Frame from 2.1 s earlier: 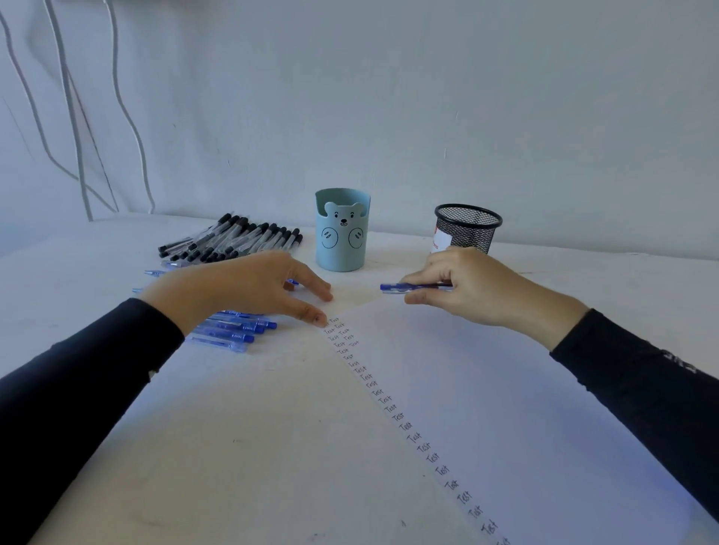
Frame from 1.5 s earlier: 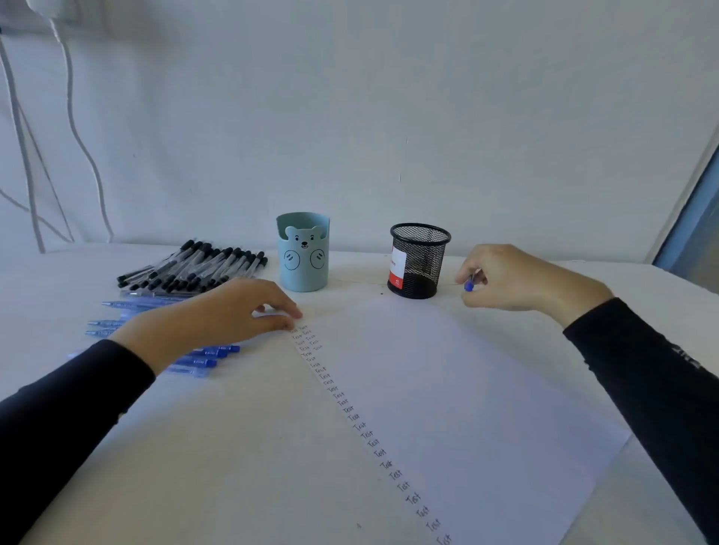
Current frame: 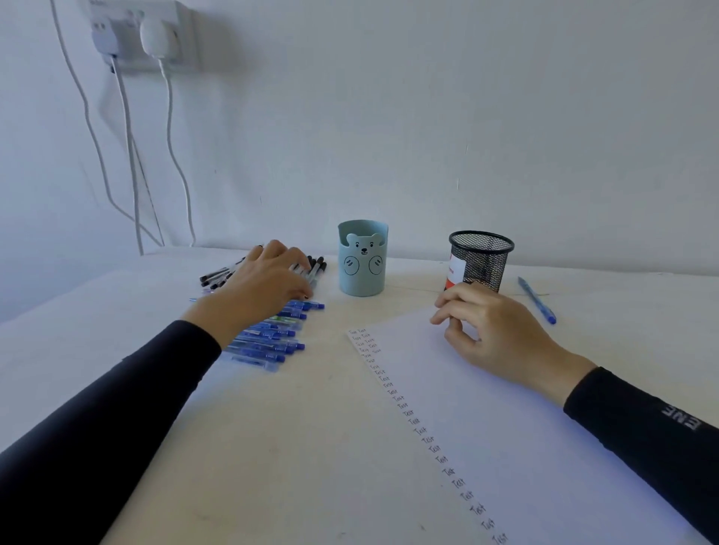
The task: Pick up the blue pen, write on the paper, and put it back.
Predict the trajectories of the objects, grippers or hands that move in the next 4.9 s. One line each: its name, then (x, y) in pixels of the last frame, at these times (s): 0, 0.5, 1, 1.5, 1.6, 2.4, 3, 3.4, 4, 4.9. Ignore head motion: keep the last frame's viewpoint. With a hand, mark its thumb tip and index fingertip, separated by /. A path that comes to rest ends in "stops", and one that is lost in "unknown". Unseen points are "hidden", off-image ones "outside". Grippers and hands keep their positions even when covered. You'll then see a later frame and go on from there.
blue retractable pen: (283, 305) (288, 306) (367, 309) (430, 337) (435, 333) (431, 267) (436, 289) (445, 286) (469, 311) (447, 314)
left hand: (310, 292)/(316, 289) (315, 294)/(320, 293) (396, 317)/(393, 314) (334, 297)/(339, 293) (338, 300)/(340, 301) (356, 333)/(359, 315) (354, 336)/(357, 314) (363, 341)/(361, 303) (372, 339)/(363, 307) (370, 340)/(364, 303)
right hand: (452, 320)/(436, 326) (458, 316)/(442, 323) (468, 310)/(453, 316) (448, 344)/(465, 344) (454, 333)/(464, 334) (455, 277)/(444, 274) (442, 227)/(453, 279) (433, 263)/(395, 285) (409, 321)/(447, 338) (395, 333)/(423, 346)

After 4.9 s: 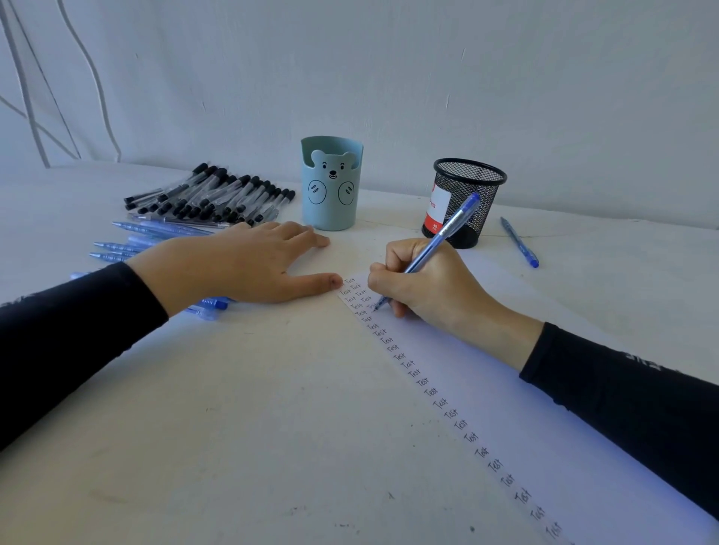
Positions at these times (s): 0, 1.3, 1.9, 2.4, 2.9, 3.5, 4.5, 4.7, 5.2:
blue retractable pen: (429, 251) (431, 248) (424, 257) (420, 284) (541, 203) (531, 238) (533, 247) stops
clear gel pen: hidden hidden hidden hidden hidden hidden (366, 287) (348, 277) (412, 293)
clear pen cap: hidden hidden hidden hidden hidden hidden hidden (315, 258) (363, 296)
left hand: (336, 279)/(332, 237) (335, 278)/(331, 236) (335, 280)/(331, 239) (337, 250)/(325, 243) (238, 210)/(246, 218) (223, 212)/(242, 216) (388, 281)/(392, 272) (310, 220)/(312, 211) (297, 217)/(286, 230)
right hand: (367, 273)/(399, 288) (372, 274)/(405, 287) (407, 250)/(407, 267) (405, 280)/(397, 277) (529, 212)/(535, 206) (534, 241)/(531, 253) (478, 242)/(473, 249) (375, 294)/(381, 283) (400, 305)/(382, 281)

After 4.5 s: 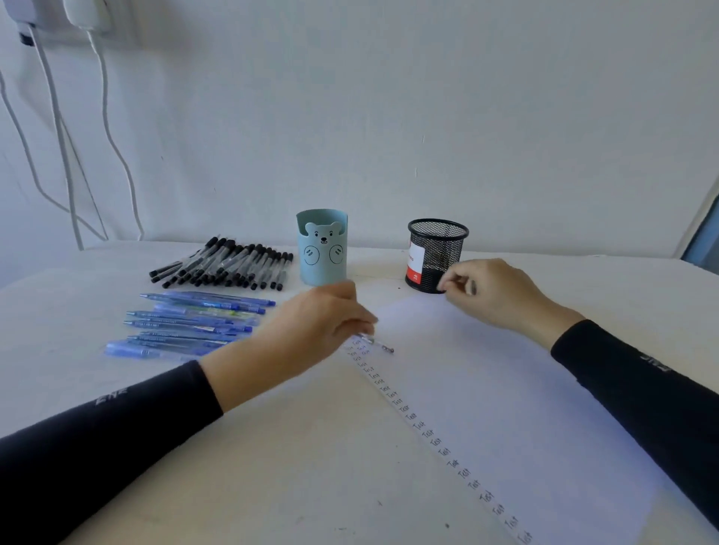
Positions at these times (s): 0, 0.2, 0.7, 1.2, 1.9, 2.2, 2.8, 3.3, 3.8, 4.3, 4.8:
clear gel pen: (354, 333) (339, 325) (395, 335) (421, 314) (436, 289) (437, 263) (403, 297) (403, 297) (408, 307) (414, 304) (414, 304)
clear pen cap: hidden (311, 311) (355, 341) (385, 314) (360, 280) stops
left hand: (373, 326)/(376, 318) (305, 280)/(308, 272) (295, 278)/(286, 289) (321, 313)/(329, 302) (326, 325)/(331, 307) stops
right hand: (448, 287)/(445, 293) (362, 338)/(367, 328) (385, 346)/(369, 327) (398, 306)/(386, 303) (431, 296)/(406, 275) (399, 285)/(394, 289) (364, 334)/(375, 341) (362, 335)/(375, 344) (357, 321)/(369, 326) (364, 312)/(394, 329) (365, 313)/(394, 331)

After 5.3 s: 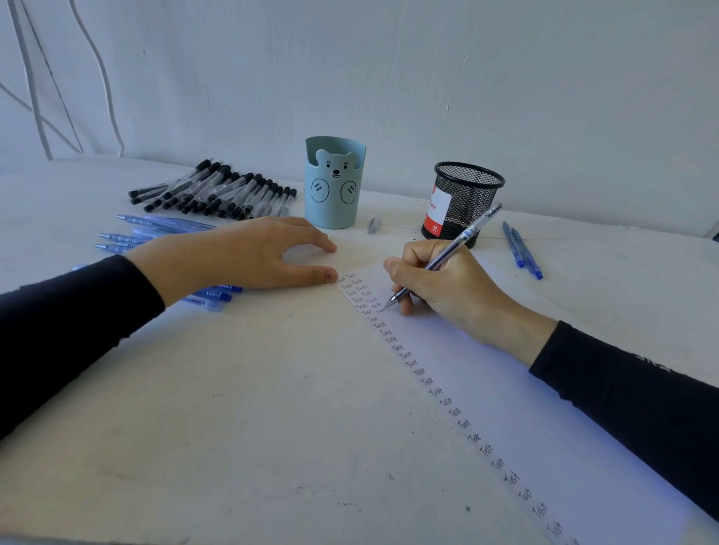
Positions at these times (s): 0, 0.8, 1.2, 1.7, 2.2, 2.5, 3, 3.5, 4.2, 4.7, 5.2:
clear gel pen: (442, 257) (456, 247) (461, 265) (457, 298) (457, 298) (455, 295) (485, 287) (447, 290) (463, 328) (443, 309) (436, 267)
clear pen cap: (374, 226) (374, 226) (374, 226) (374, 226) (383, 248) (402, 293) (402, 293) (402, 293) (396, 296) (388, 289) (396, 257)
right hand: (384, 261)/(415, 284) (391, 232)/(403, 266) (476, 233)/(435, 231) (413, 218)/(382, 222) (377, 248)/(370, 248) (428, 268)/(424, 255) (482, 281)/(458, 281) (453, 287)/(415, 281) (476, 323)/(433, 318) (454, 307)/(394, 264) (439, 267)/(420, 264)

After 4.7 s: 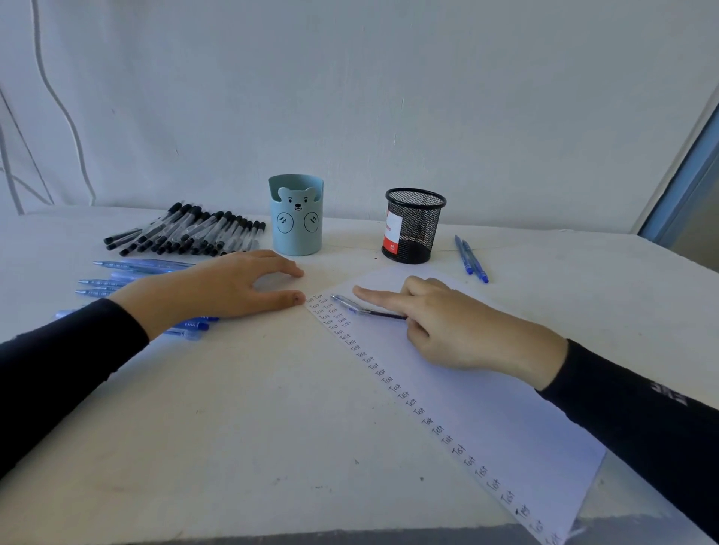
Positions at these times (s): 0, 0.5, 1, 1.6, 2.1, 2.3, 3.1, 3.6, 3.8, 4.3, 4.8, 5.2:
clear gel pen: (399, 317) (392, 281) (427, 236) (492, 204) (485, 224) (482, 230) (474, 253) stops
clear pen cap: (347, 303) (355, 276) (422, 190) (507, 163) (486, 196) (479, 207) (458, 240) stops
blue retractable pen: hidden hidden hidden hidden hidden hidden (198, 271) (313, 289) (338, 300) (412, 247) (445, 255) (382, 268)
left hand: (301, 297)/(306, 276) (300, 296)/(306, 275) (300, 297)/(306, 277) (300, 296)/(309, 278) (301, 298)/(309, 279) (300, 297)/(309, 281) (232, 264)/(235, 261) (347, 288)/(342, 284) (338, 267)/(339, 254) (275, 260)/(271, 264) (312, 291)/(305, 274) (309, 294)/(305, 273)
right hand: (408, 314)/(353, 282) (395, 281)/(379, 279) (432, 208)/(411, 227) (487, 192)/(480, 191) (471, 238)/(484, 268) (466, 257)/(455, 239) (400, 272)/(388, 276) (406, 260)/(393, 264) (376, 284)/(375, 285) (429, 198)/(423, 203) (432, 178)/(399, 205) (360, 261)/(339, 277)

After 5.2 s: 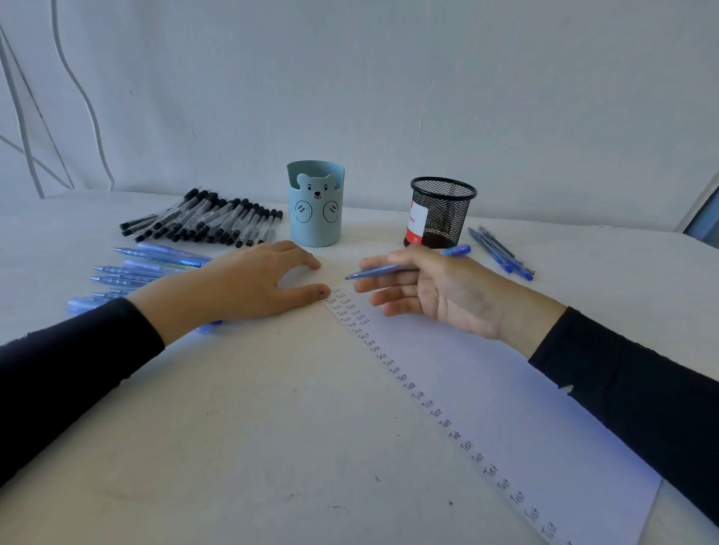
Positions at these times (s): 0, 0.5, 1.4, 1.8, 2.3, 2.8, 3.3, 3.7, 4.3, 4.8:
blue retractable pen: (408, 263) (414, 266) (415, 265) (415, 264) (416, 263) (419, 239) (449, 207) (518, 212) (492, 243) hidden
left hand: (327, 289)/(323, 265) (327, 288)/(323, 265) (327, 287)/(323, 263) (326, 288)/(323, 264) (326, 287)/(323, 264) (327, 290)/(324, 267) (329, 290)/(327, 265) (329, 289)/(326, 268) (240, 267)/(245, 262) (243, 255)/(255, 260)
right hand: (383, 255)/(360, 271) (362, 287)/(399, 298) (365, 288)/(400, 298) (368, 288)/(404, 296) (370, 288)/(406, 296) (398, 228)/(387, 233) (434, 219)/(439, 221) (513, 213)/(514, 214) (487, 247)/(486, 257) (462, 244)/(458, 252)

